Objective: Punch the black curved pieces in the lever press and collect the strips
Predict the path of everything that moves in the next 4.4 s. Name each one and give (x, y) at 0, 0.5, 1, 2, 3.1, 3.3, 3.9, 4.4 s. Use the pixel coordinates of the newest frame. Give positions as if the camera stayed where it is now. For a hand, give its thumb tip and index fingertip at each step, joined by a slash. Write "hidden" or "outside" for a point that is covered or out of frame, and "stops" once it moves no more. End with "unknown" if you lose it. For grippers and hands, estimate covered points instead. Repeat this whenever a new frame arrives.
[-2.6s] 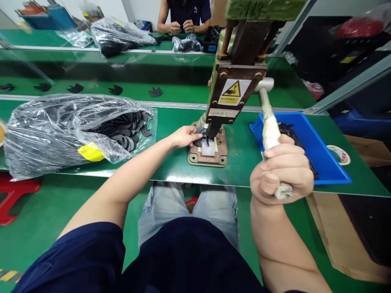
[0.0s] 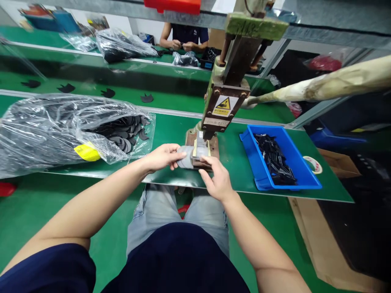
tape-wrapped press lever: (321, 87) (321, 87) (321, 87) (321, 87) (321, 87) (321, 87) (321, 87) (278, 129)
black curved piece: (186, 157) (179, 104) stops
thin black strip: hidden hidden hidden (274, 162) (203, 181) (188, 185) (197, 146) (201, 144)
left hand: (187, 152)/(178, 155) (186, 113)/(183, 115) (174, 151)/(173, 160) (141, 148)/(142, 148) (165, 171)/(164, 165) (183, 189)/(184, 177) (193, 148)/(195, 147) (196, 144)/(201, 144)
right hand: (202, 172)/(202, 159) (231, 182)/(228, 173) (267, 158)/(274, 162) (272, 162)/(273, 157) (203, 183)/(203, 179) (198, 189)/(197, 184) (353, 141)/(310, 115) (274, 157)/(277, 159)

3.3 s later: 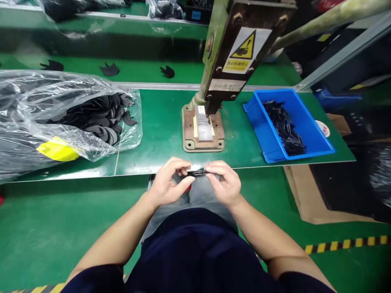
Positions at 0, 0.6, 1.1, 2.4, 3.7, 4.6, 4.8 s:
tape-wrapped press lever: (324, 21) (324, 21) (304, 80) (275, 102) (269, 105) (270, 103) (276, 102)
thin black strip: (197, 173) (200, 124) (204, 121) hidden hidden hidden hidden
left hand: (191, 178)/(191, 165) (195, 128)/(197, 126) (198, 123)/(203, 122) (137, 108)/(132, 112) (210, 120)/(199, 118) (207, 113)/(198, 122) (195, 129)/(195, 130)
right hand: (208, 175)/(206, 170) outside (380, 122)/(372, 126) (290, 156)/(279, 157) (292, 157)/(282, 159) (288, 156)/(283, 159) (285, 156)/(281, 156)

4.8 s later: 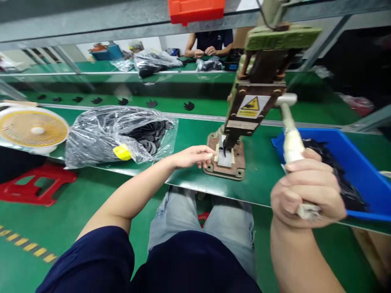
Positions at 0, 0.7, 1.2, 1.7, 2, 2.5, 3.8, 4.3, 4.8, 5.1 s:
tape-wrapped press lever: (293, 142) (289, 141) (289, 144) (289, 145) (287, 144) (287, 144) hidden outside stops
thin black strip: hidden hidden hidden hidden hidden hidden (220, 150) (224, 181) (228, 182) (227, 186)
black curved piece: (224, 149) (224, 149) (224, 149) (224, 149) (224, 149) (224, 149) (218, 150) (217, 183) (223, 186) (220, 189)
black curved piece: hidden hidden (182, 135) (205, 146) (215, 145) (215, 144) (209, 150) (199, 180) (203, 182) (199, 186)
left hand: (211, 155)/(212, 156) (145, 136)/(149, 132) (181, 139)/(178, 137) (209, 144)/(202, 146) (219, 146)/(211, 146) (220, 145)/(210, 147) (218, 147)/(209, 151) (218, 176)/(205, 177) (223, 179)/(210, 179) (223, 183)/(209, 183)
right hand: (279, 189)/(284, 192) (283, 189)/(289, 191) (281, 191)/(286, 194) (284, 192)/(287, 193) (283, 191)/(287, 193) (284, 194)/(294, 193) unknown

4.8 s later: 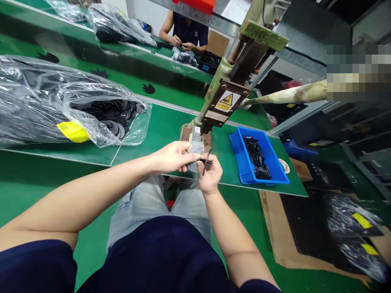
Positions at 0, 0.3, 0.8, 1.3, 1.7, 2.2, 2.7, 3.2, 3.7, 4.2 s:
thin black strip: (206, 161) (205, 165) (190, 147) (180, 136) (174, 130) hidden hidden hidden hidden hidden
black curved piece: (206, 162) (204, 164) (192, 153) hidden hidden hidden hidden hidden hidden hidden
black curved piece: (194, 156) (191, 157) (187, 151) (195, 155) (174, 124) (183, 91) stops
thin black strip: hidden hidden hidden hidden hidden hidden hidden hidden (252, 154) (193, 164)
left hand: (204, 158)/(191, 159) (204, 161)/(191, 162) (192, 157)/(184, 150) (192, 156)/(181, 155) (173, 123)/(168, 125) (181, 111)/(177, 119) (164, 136)/(162, 139) (172, 147)/(171, 147) (169, 142)/(167, 146) (189, 168)/(196, 163)
right hand: (198, 161)/(199, 158) (196, 164)/(198, 164) (191, 163)/(189, 160) (192, 166)/(190, 160) (221, 160)/(223, 155) (224, 160)/(219, 159) (253, 153)/(255, 151) (247, 162)/(250, 164) (247, 156)/(247, 155) (195, 171)/(196, 172)

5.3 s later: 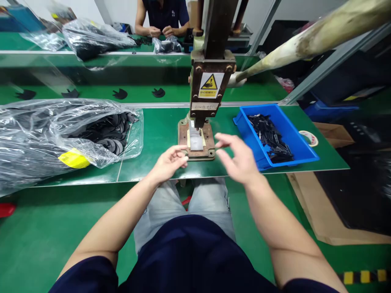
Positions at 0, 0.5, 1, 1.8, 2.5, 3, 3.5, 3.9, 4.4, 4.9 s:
tape-wrapped press lever: (299, 46) (347, 31) (252, 104) (239, 111) (252, 116) (257, 117) (258, 118) (251, 114) (246, 114) (245, 115)
thin black strip: (185, 152) (196, 133) (197, 132) hidden hidden hidden hidden hidden hidden hidden
black curved piece: hidden hidden hidden hidden (180, 132) (195, 133) stops
left hand: (188, 158)/(185, 152) (193, 134)/(194, 133) (193, 135)/(196, 135) (113, 138)/(119, 130) (183, 132)/(176, 135) (197, 131)/(187, 134) (196, 133)/(189, 134) (196, 132)/(194, 134) (115, 147)/(122, 135) (131, 128)/(134, 126)

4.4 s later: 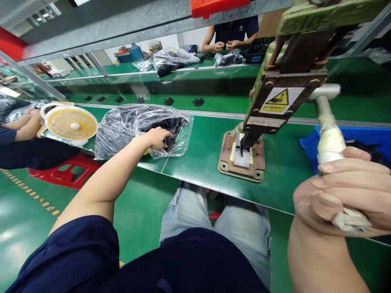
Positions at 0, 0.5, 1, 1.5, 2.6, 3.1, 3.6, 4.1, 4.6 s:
tape-wrapped press lever: (331, 142) (329, 143) (331, 144) (331, 147) (327, 145) outside outside outside outside
thin black strip: hidden hidden hidden hidden hidden (242, 150) (242, 149) (242, 171) (243, 180)
black curved piece: (242, 149) (242, 149) (242, 149) (242, 149) (242, 149) (238, 149) (234, 150) (227, 174) (225, 183)
black curved piece: hidden (185, 133) (198, 132) (229, 144) (232, 146) (232, 148) (232, 149) (227, 165) (227, 170)
left hand: (166, 146)/(173, 137) (182, 134)/(184, 132) (200, 137)/(199, 128) (235, 143)/(225, 145) (240, 148)/(231, 147) (240, 147)/(231, 147) (240, 146)/(235, 148) (236, 162)/(223, 164) (241, 171)/(225, 171)
right hand: (318, 200)/(328, 196) (315, 194)/(322, 196) (315, 193)/(319, 196) (313, 194)/(320, 197) (327, 195)/(327, 203) outside unknown

